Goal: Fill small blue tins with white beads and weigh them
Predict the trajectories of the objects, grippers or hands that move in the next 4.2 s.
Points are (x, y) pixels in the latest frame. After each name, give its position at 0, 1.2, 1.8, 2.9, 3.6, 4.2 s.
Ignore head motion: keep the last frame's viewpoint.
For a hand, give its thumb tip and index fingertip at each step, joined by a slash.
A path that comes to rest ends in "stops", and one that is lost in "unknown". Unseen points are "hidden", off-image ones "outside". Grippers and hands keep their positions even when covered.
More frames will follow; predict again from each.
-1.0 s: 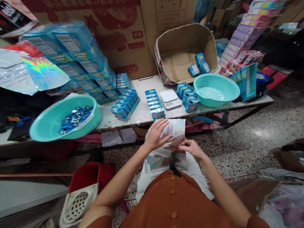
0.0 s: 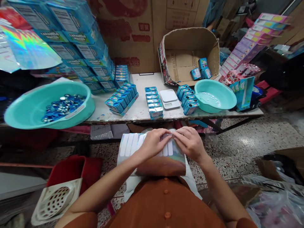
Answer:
holographic sticker sheet: (152, 157) (149, 161) (155, 158) (148, 145) stops
small sticker strip: hidden hidden (173, 117) (145, 84) (144, 83) (146, 88)
left hand: (171, 136)/(172, 135) (167, 136)/(169, 137) (162, 136)/(164, 135) (160, 132)/(162, 131) (141, 84)/(141, 88) (142, 86)/(141, 87)
right hand: (177, 139)/(172, 133) (174, 142)/(169, 139) (180, 112)/(181, 112) (147, 80)/(149, 82) (146, 79)/(148, 81) (151, 86)/(152, 88)

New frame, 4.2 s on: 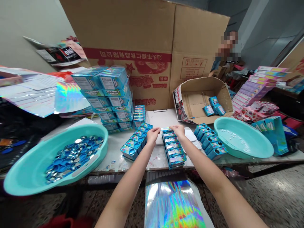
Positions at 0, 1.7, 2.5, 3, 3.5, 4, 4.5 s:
holographic sticker sheet: (174, 206) (174, 206) (174, 206) (174, 206) (174, 206) (174, 206) (174, 224)
row of blue tins in a tray: (136, 141) (136, 141) (138, 141) (138, 149) (130, 166) (135, 158) hidden
left hand: (162, 129)/(160, 129) (164, 135)/(162, 135) (142, 157)/(121, 150) (140, 165)/(120, 160) (128, 186)/(116, 176) (123, 177)/(120, 162) unknown
right hand: (169, 127)/(171, 128) (172, 129)/(176, 129) (171, 169)/(186, 156) (169, 164)/(185, 153) (172, 162)/(186, 151) (161, 175)/(165, 159) (168, 182)/(166, 172)

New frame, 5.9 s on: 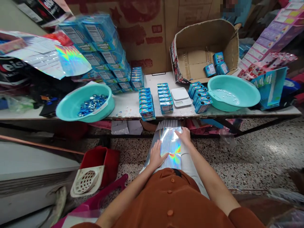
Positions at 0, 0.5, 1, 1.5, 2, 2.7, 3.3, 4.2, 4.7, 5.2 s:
holographic sticker sheet: (170, 148) (176, 140) (162, 140) (157, 149) (149, 155) (142, 156) (152, 161) (147, 159) (136, 148) (136, 148)
small sticker strip: hidden hidden hidden hidden hidden (160, 134) (163, 124) (161, 124) (170, 121) (175, 117)
left hand: (168, 152)/(161, 140) (171, 141)/(167, 129) (185, 131)/(185, 123) (177, 130)/(178, 128) (168, 133)/(171, 131) (158, 131)/(162, 130) (170, 145)/(173, 145) (166, 141)/(167, 139) (155, 113)/(137, 111) (141, 118)/(132, 110)
right hand: (176, 130)/(180, 128) (188, 134)/(187, 131) (186, 138)/(183, 133) (185, 132)/(177, 127) (176, 135)/(169, 133) (166, 134)/(166, 136) (169, 118)/(171, 118) (169, 118)/(168, 120) (178, 118)/(179, 120) (181, 118)/(182, 118)

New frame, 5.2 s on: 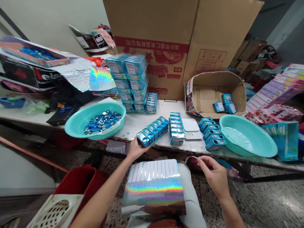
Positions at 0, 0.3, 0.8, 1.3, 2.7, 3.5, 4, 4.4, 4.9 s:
row of blue tins in a tray: (153, 132) (150, 127) (151, 122) (150, 122) (150, 129) stops
small sticker strip: (191, 158) (185, 154) (185, 153) (189, 157) (155, 140) (151, 137) (152, 138) (153, 137) (155, 137)
left hand: (150, 146)/(142, 136) (139, 137)/(137, 127) (160, 136)/(163, 133) (167, 126)/(166, 117) (157, 144)/(155, 139) (148, 140)/(148, 141) (149, 140)/(149, 141) (151, 141)/(150, 141) (152, 144)/(149, 145)
right hand: (199, 161)/(198, 161) (194, 158)/(193, 159) (194, 158)/(194, 158) (198, 162)/(198, 162) (162, 138)/(164, 140) (157, 134)/(159, 136) (159, 134)/(160, 135) (159, 135)/(160, 135) (163, 133)/(161, 132)

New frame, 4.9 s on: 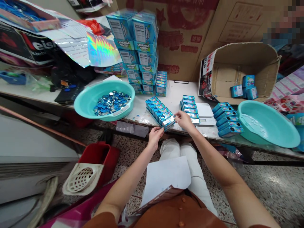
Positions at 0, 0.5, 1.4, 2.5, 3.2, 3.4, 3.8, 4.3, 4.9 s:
holographic sticker sheet: (165, 182) (165, 182) (186, 180) (242, 196) (251, 203) (235, 207) (226, 208) (213, 196) (210, 199)
left hand: (165, 128)/(160, 129) (143, 218)/(156, 190) (132, 187)/(122, 171) (212, 168)/(206, 150) (215, 190)/(212, 162) (207, 185)/(208, 166) (204, 176)/(202, 169) (192, 171)/(191, 170) (186, 168)/(185, 167)
right hand: (176, 118)/(174, 116) (183, 189)/(174, 170) (209, 177)/(202, 173) unknown

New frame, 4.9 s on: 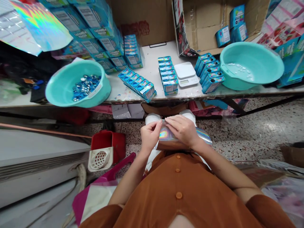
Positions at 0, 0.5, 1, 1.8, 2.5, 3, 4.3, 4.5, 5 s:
holographic sticker sheet: (181, 138) (182, 138) (182, 138) (184, 139) (170, 130) (169, 127) (160, 122) stops
small sticker strip: hidden hidden hidden hidden (163, 117) (154, 102) (136, 87) stops
left hand: (162, 122)/(164, 123) (165, 125)/(167, 124) (163, 124)/(166, 125) (162, 125)/(165, 125) (147, 118)/(150, 120) (144, 116)/(143, 114) (132, 89)/(132, 91) (132, 90)/(132, 91) (134, 90)/(134, 91)
right hand: (168, 126)/(163, 122) (168, 124)/(163, 121) (168, 125)/(164, 120) (168, 131)/(162, 124) (169, 115)/(169, 116) (159, 96)/(162, 97) (138, 81)/(141, 82) (139, 82)/(142, 83) (141, 84)/(142, 84)

